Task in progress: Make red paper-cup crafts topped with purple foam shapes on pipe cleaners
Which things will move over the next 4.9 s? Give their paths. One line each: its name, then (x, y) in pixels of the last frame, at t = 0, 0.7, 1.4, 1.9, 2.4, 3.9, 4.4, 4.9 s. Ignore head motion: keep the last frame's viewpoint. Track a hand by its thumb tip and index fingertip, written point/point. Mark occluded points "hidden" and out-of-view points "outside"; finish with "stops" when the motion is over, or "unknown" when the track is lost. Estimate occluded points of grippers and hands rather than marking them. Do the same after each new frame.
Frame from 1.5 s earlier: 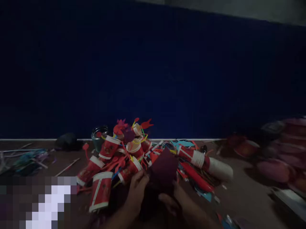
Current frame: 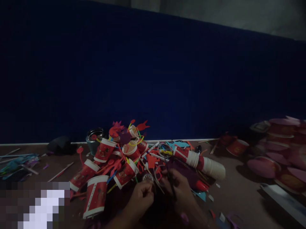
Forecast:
dark-handled scissors: (171, 181) (177, 160) (167, 182) (159, 192) (160, 192) (160, 189) stops
large purple foam sheet: (184, 172) (172, 169) (137, 161) (138, 166) (138, 167) stops
left hand: (155, 193)/(146, 198) (154, 197)/(165, 194) (141, 173)/(140, 173) (142, 179)/(139, 177) (145, 178)/(139, 188) (145, 178)/(139, 190) (144, 177)/(139, 189) (144, 176)/(141, 188)
right hand: (163, 179)/(163, 175) (184, 169)/(178, 160) (157, 179)/(155, 174) (150, 195)/(146, 185) (149, 193)/(149, 192) (151, 188)/(151, 192) (150, 188)/(154, 195) (150, 188)/(154, 194)

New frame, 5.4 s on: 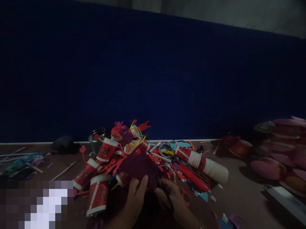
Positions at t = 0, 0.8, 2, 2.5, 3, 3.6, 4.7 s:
large purple foam sheet: (140, 168) (141, 164) (143, 164) (143, 164) (144, 165) (146, 163) (149, 163)
left hand: (147, 177)/(143, 189) (145, 177)/(140, 177) (146, 174)/(146, 184) (143, 172)/(143, 180) (144, 172)/(144, 182) (145, 172)/(143, 174) (149, 172)/(146, 174)
right hand: (154, 188)/(158, 194) (153, 188)/(156, 192) (154, 188)/(159, 195) (153, 188)/(153, 192) (153, 189)/(158, 196) (153, 189)/(151, 192) (153, 187)/(153, 190)

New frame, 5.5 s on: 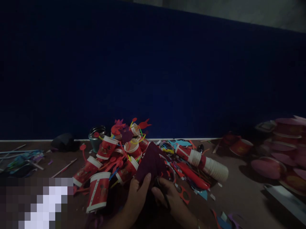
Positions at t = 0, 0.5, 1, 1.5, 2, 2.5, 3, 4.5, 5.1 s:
dark-handled scissors: (159, 186) (159, 184) (158, 186) (159, 184) (160, 184) (159, 180) (164, 178) (158, 186) (159, 186)
left hand: (151, 174)/(150, 185) (150, 173)/(152, 178) (148, 172)/(147, 184) (150, 172)/(151, 176) (149, 172)/(147, 184) (149, 172)/(148, 177) (150, 174)/(151, 176) (150, 175)/(148, 178) (150, 174)/(147, 179)
right hand: (151, 188)/(155, 194) (152, 188)/(154, 193) (150, 189)/(154, 194) (152, 187)/(154, 192) (152, 187)/(159, 196) (153, 188)/(155, 193) (156, 181)/(161, 187) (151, 189)/(152, 191) (151, 188)/(156, 193)

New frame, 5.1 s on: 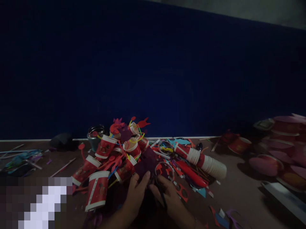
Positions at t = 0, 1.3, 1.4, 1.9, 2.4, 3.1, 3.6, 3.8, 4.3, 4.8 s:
left hand: (149, 173)/(146, 178) (151, 172)/(151, 172) (151, 171)/(151, 171) (146, 170)/(145, 176) (147, 170)/(147, 176) (146, 170)/(146, 169) (144, 169)/(141, 166) (146, 171)/(144, 167) (147, 170)/(145, 168) (151, 172)/(149, 168)

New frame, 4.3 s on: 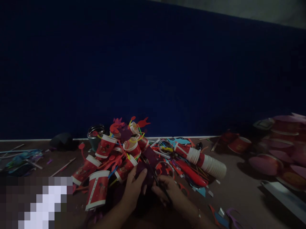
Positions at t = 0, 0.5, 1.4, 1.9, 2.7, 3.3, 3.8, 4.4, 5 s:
left hand: (147, 169)/(145, 167) (151, 171)/(149, 168) (150, 170)/(150, 174) (151, 170)/(149, 177) (150, 169)/(149, 171) (149, 169)/(148, 174) (150, 169)/(149, 172) (150, 169)/(148, 172) (150, 170)/(147, 168)
right hand: (150, 188)/(155, 191) (150, 190)/(153, 188) (151, 187)/(154, 188) (150, 188)/(156, 189) (151, 191)/(153, 189) (150, 189)/(155, 191) (150, 190)/(154, 190) (150, 189)/(154, 189) (153, 190)/(153, 177)

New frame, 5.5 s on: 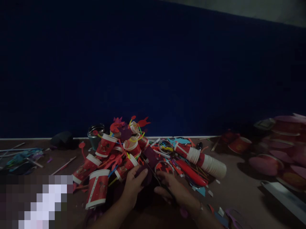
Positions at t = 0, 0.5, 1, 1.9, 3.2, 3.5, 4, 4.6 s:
right hand: (153, 190)/(153, 178) (153, 191)/(154, 179) (153, 187)/(153, 177) (151, 191)/(155, 188) (152, 189)/(156, 190) stops

